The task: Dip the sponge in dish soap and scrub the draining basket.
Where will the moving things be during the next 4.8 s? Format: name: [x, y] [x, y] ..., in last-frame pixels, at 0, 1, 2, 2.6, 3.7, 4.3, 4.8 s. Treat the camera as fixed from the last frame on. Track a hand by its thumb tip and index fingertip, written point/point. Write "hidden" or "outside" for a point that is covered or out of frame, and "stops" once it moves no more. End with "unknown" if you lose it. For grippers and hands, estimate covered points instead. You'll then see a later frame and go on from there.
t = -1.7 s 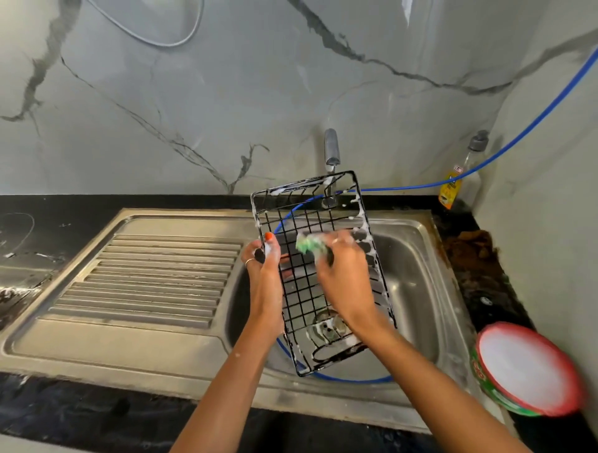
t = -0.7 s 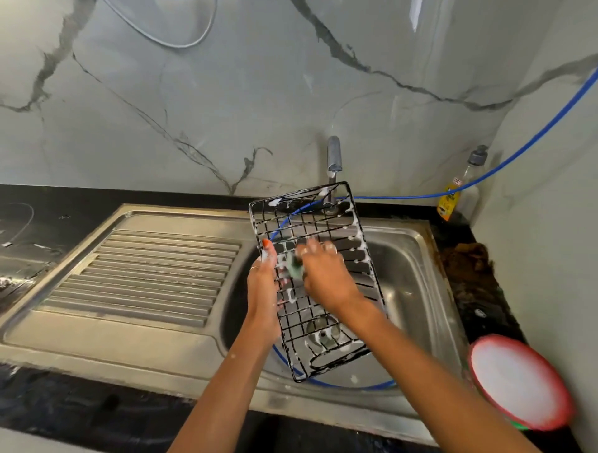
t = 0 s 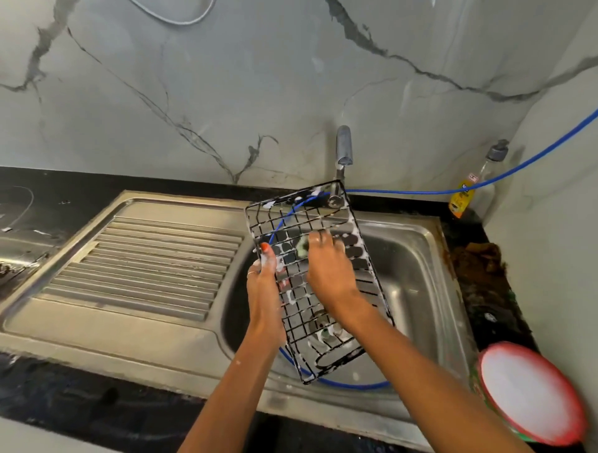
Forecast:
black wire draining basket: [318, 280] [325, 282] [316, 268] [304, 264] [295, 283] [269, 271] [295, 259]
green sponge: [304, 247] [264, 250] [327, 286] [350, 204] [318, 219] [290, 240] [320, 241]
left hand: [270, 235]/[284, 247] [278, 240]/[277, 243] [266, 230]/[265, 234] [253, 217]/[257, 218] [263, 223]/[287, 222] [254, 222]/[281, 223] [276, 209]/[295, 208]
right hand: [316, 262]/[312, 232] [268, 266]/[260, 252] [331, 289]/[322, 276] [356, 213]/[346, 205] [298, 228]/[297, 228] [299, 256]/[293, 226] [329, 267]/[321, 240]

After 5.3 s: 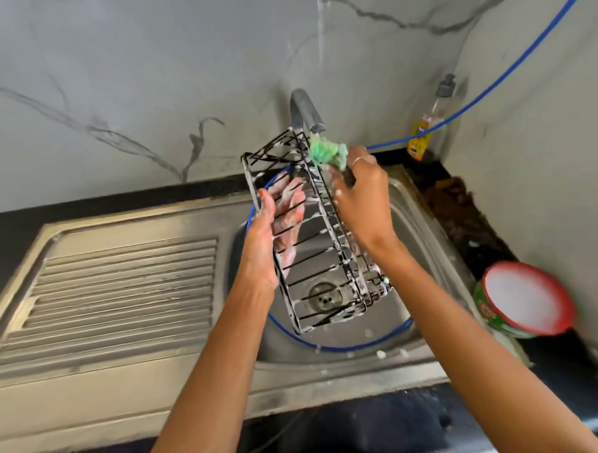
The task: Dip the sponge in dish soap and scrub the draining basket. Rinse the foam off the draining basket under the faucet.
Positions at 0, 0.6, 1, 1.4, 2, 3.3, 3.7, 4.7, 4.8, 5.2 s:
black wire draining basket: [316, 234] [338, 237] [339, 245] [365, 262] [353, 269] [333, 262] [333, 265] [293, 258] [291, 258] [311, 261]
green sponge: [328, 153] [334, 130] [403, 262] [388, 169] [366, 145] [528, 276] hidden hidden hidden hidden
metal faucet handle: [303, 172] [303, 172] [303, 172] [303, 172] [303, 172] [303, 172] [303, 172] [309, 151] [296, 155] [296, 155]
left hand: [268, 194]/[292, 184] [275, 205]/[302, 188] [281, 210]/[314, 195] [302, 220]/[338, 209] [321, 208]/[354, 216] [280, 202]/[329, 198] [278, 208]/[324, 202] [232, 220]/[264, 210] [231, 220]/[263, 212] [253, 220]/[286, 213]
right hand: [330, 170]/[330, 163] [335, 149]/[331, 141] [386, 270]/[377, 250] [378, 184]/[374, 174] [358, 159]/[355, 157] [536, 279]/[524, 262] [510, 301]/[492, 287] [278, 194]/[280, 161] [283, 200]/[280, 168] [292, 177]/[291, 179]

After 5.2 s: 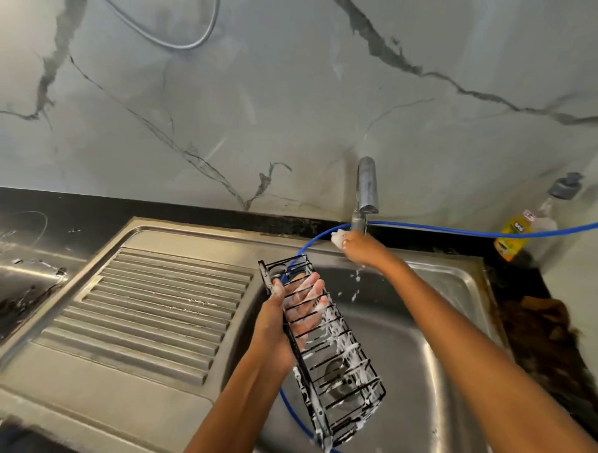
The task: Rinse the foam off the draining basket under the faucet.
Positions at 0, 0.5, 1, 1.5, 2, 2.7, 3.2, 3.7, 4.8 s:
black wire draining basket: [324, 347] [354, 337] [365, 319] [348, 310] [361, 311] [396, 328] [394, 330] [384, 327] [357, 332]
left hand: [278, 281]/[315, 283] [315, 263]/[346, 268] [328, 250]/[358, 258] [325, 239]/[347, 245] [350, 221]/[367, 229] [375, 243]/[385, 237] [367, 215]/[378, 238] [372, 231]/[387, 222] [389, 232]/[393, 227]
right hand: [340, 241]/[340, 241] [356, 246]/[346, 253] [349, 263]/[341, 260] [335, 245]/[338, 265] [362, 228]/[369, 247] [394, 253]/[398, 280] [388, 258]/[389, 287] [396, 245]/[399, 276] [395, 350]/[411, 296]

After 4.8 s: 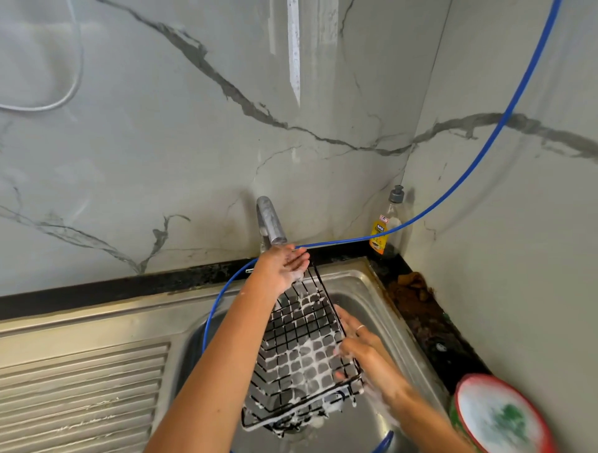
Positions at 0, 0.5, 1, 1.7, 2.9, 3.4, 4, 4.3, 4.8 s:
black wire draining basket: [299, 350] [292, 346] [284, 315] [273, 307] [273, 325] [274, 324] [282, 318] [282, 318] [273, 322]
left hand: [298, 255]/[300, 250] [271, 232]/[282, 224] [247, 273]/[245, 276] [239, 316]/[257, 323] [228, 311]/[237, 321] [231, 309]/[243, 322] [235, 306]/[241, 314] [235, 304]/[242, 313] [221, 320]/[249, 332]
right hand: [333, 351]/[331, 302] [326, 352]/[323, 300] [319, 331]/[315, 288] [314, 272]/[308, 272] [242, 264]/[236, 287] [245, 268]/[239, 279] [236, 243]/[239, 280] [240, 258]/[247, 288] [237, 270]/[248, 290]

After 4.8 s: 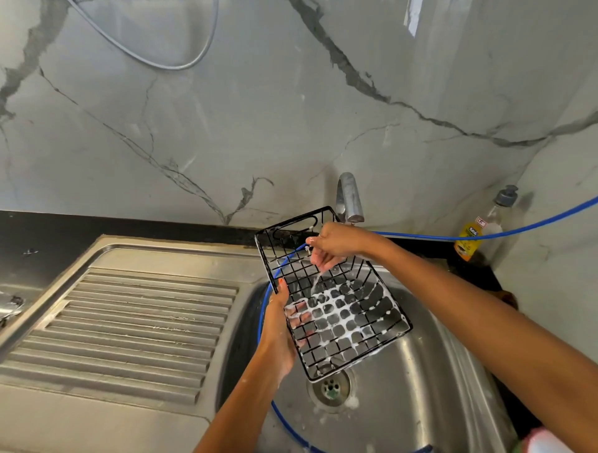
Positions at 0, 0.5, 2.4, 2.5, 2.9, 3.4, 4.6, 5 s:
black wire draining basket: [332, 297] [325, 284] hidden [337, 276] [350, 280] [350, 281] [335, 274] [337, 280]
left hand: [286, 280]/[307, 299] [289, 270]/[295, 283] unknown
right hand: [309, 239]/[315, 260] [309, 233]/[308, 250] [327, 246]/[332, 257] [328, 248]/[332, 259] [331, 252]/[339, 263] [327, 247]/[332, 264] [325, 247]/[324, 262] [325, 246]/[324, 266]

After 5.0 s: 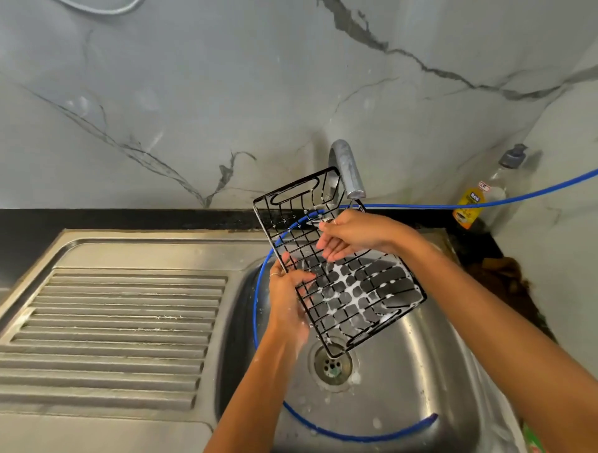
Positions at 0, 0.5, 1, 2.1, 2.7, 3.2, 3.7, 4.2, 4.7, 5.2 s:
black wire draining basket: [336, 263] [340, 268] [339, 267] [315, 279] [309, 273] [313, 254] [314, 252] [318, 254] [318, 258] [309, 267]
left hand: [318, 283]/[306, 258] [320, 278]/[307, 255] [308, 260]/[308, 257] [289, 272]/[277, 263] [286, 269]/[265, 254] [282, 247]/[271, 235] [282, 245]/[273, 233] [284, 248]/[277, 238] [282, 251]/[279, 247] [285, 252]/[269, 247]

